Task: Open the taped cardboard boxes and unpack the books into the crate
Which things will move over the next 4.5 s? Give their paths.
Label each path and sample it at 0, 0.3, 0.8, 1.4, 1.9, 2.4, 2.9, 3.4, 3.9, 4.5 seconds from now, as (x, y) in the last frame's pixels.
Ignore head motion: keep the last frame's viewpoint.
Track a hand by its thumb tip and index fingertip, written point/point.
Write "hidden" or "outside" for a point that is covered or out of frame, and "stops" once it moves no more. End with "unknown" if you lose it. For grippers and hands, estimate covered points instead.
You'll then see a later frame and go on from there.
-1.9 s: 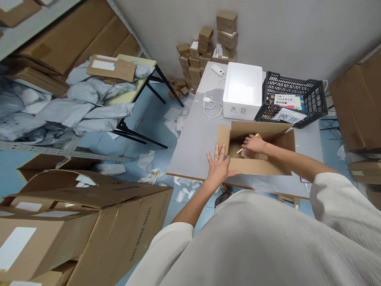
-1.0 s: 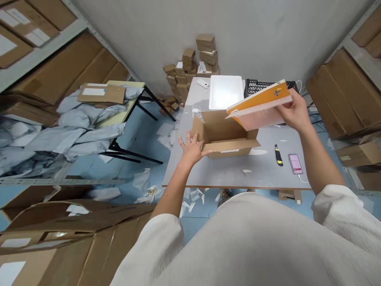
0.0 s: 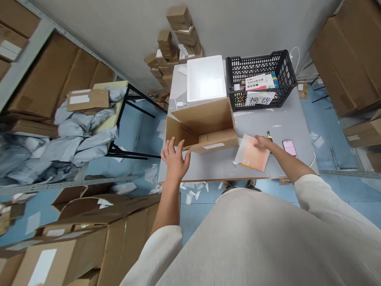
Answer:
open cardboard box: (202, 129) (202, 135) (207, 134) (200, 115) (197, 119) (194, 115) stops
left hand: (190, 150)/(185, 140) (188, 154)/(173, 141) (188, 160)/(178, 147) (184, 137)/(180, 127) (187, 131)/(179, 124) (192, 139)/(181, 136) (226, 146)/(220, 142) (250, 159)/(249, 154) (248, 167)/(249, 161) (252, 165)/(256, 159)
right hand: (254, 146)/(255, 141) (249, 144)/(249, 134) (235, 148)/(234, 130) (225, 131)/(231, 112) (220, 130)/(223, 111) (228, 132)/(238, 116) (248, 141)/(252, 133) (257, 159)/(257, 154) (257, 161)/(259, 156) (260, 160)/(257, 158)

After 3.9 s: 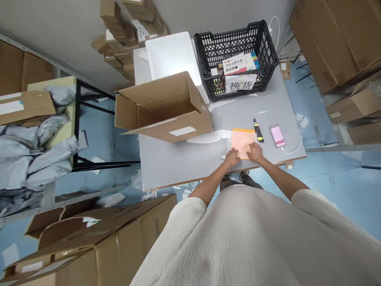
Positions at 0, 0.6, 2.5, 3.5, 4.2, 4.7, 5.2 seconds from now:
orange book: (243, 144) (243, 143) (236, 144) (215, 154) stops
translucent white wrapping sheet: (241, 145) (239, 144) (257, 149) (253, 147) (252, 147) (253, 149) (246, 151)
left hand: (239, 159)/(239, 153) (242, 157)/(246, 150) (245, 151)/(242, 149) (209, 163)/(209, 159) (217, 160)/(219, 154) (250, 155)/(255, 148) (248, 155)/(250, 146)
right hand: (247, 152)/(248, 146) (249, 151)/(246, 148) (241, 140)/(242, 147) (226, 155)/(225, 151) (244, 151)/(242, 145) (263, 153)/(265, 143) (255, 154)/(253, 148)

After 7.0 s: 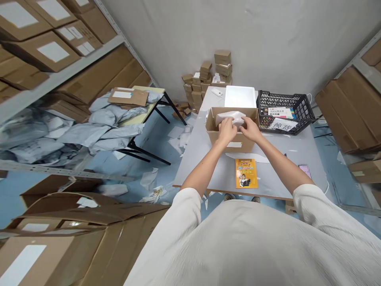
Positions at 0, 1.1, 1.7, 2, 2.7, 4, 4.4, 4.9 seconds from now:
orange book: (246, 173) (247, 173) (250, 172) (258, 172) (265, 172) (248, 171) (248, 170) (240, 169)
left hand: (233, 126)/(236, 119) (240, 175)/(241, 171) (245, 176)/(244, 172) (253, 176)/(253, 172) (260, 177)/(259, 172) (244, 178)/(242, 172) (245, 180)/(243, 174) (242, 174)/(241, 172)
right hand: (239, 126)/(238, 118) (256, 173)/(254, 170) (259, 173)/(258, 169) (267, 173)/(267, 170) (271, 173)/(273, 171) (257, 174)/(255, 170) (256, 172)/(256, 169) (243, 162)/(242, 165)

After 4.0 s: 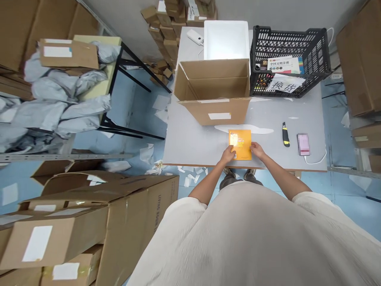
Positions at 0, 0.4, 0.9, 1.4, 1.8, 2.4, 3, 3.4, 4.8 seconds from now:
orange book: (240, 145) (240, 145) (230, 144) (216, 146) (215, 147) (221, 149) (250, 145) (274, 126) (271, 68)
left hand: (235, 152)/(234, 146) (237, 154)/(235, 148) (233, 149)/(232, 147) (209, 151)/(210, 148) (209, 156)/(207, 151) (218, 156)/(215, 154) (243, 151)/(241, 147) (264, 142)/(261, 135) (271, 86)/(265, 82)
right hand: (249, 148)/(248, 143) (249, 146)/(249, 142) (233, 136)/(232, 139) (227, 148)/(227, 146) (225, 150)/(224, 147) (232, 150)/(231, 148) (260, 147)/(260, 147) (283, 125)/(283, 127) (288, 87)/(291, 83)

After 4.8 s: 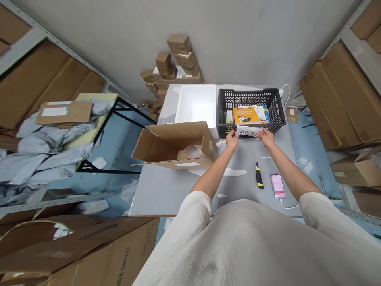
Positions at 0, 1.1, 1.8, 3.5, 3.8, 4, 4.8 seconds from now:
open cardboard box: (177, 146) (177, 146) (177, 146) (193, 153) (217, 157) (247, 161) (365, 197)
left hand: (240, 133)/(235, 128) (235, 156)/(235, 149) (176, 174)/(168, 172) (166, 163)/(165, 157) (188, 163)/(187, 157) (214, 164)/(211, 155) (311, 178)/(316, 170)
right hand: (255, 134)/(259, 129) (246, 153)/(245, 151) (213, 160)/(216, 148) unknown

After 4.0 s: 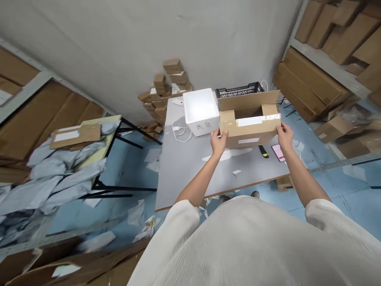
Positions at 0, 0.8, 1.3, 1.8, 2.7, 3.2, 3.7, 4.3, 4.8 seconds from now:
open cardboard box: (249, 121) (335, 128) (316, 158) hidden hidden hidden hidden hidden hidden
left hand: (226, 130)/(222, 127) (298, 130)/(300, 124) (299, 136)/(302, 128) (281, 140)/(283, 134) (216, 164)/(214, 156) (171, 197)/(164, 189) (134, 240)/(123, 237) outside outside
right hand: (277, 126)/(276, 121) (357, 151)/(360, 148) (343, 157)/(343, 154) (304, 148)/(302, 147) (234, 153)/(232, 152) (183, 177)/(182, 176) (140, 212)/(140, 213) outside outside

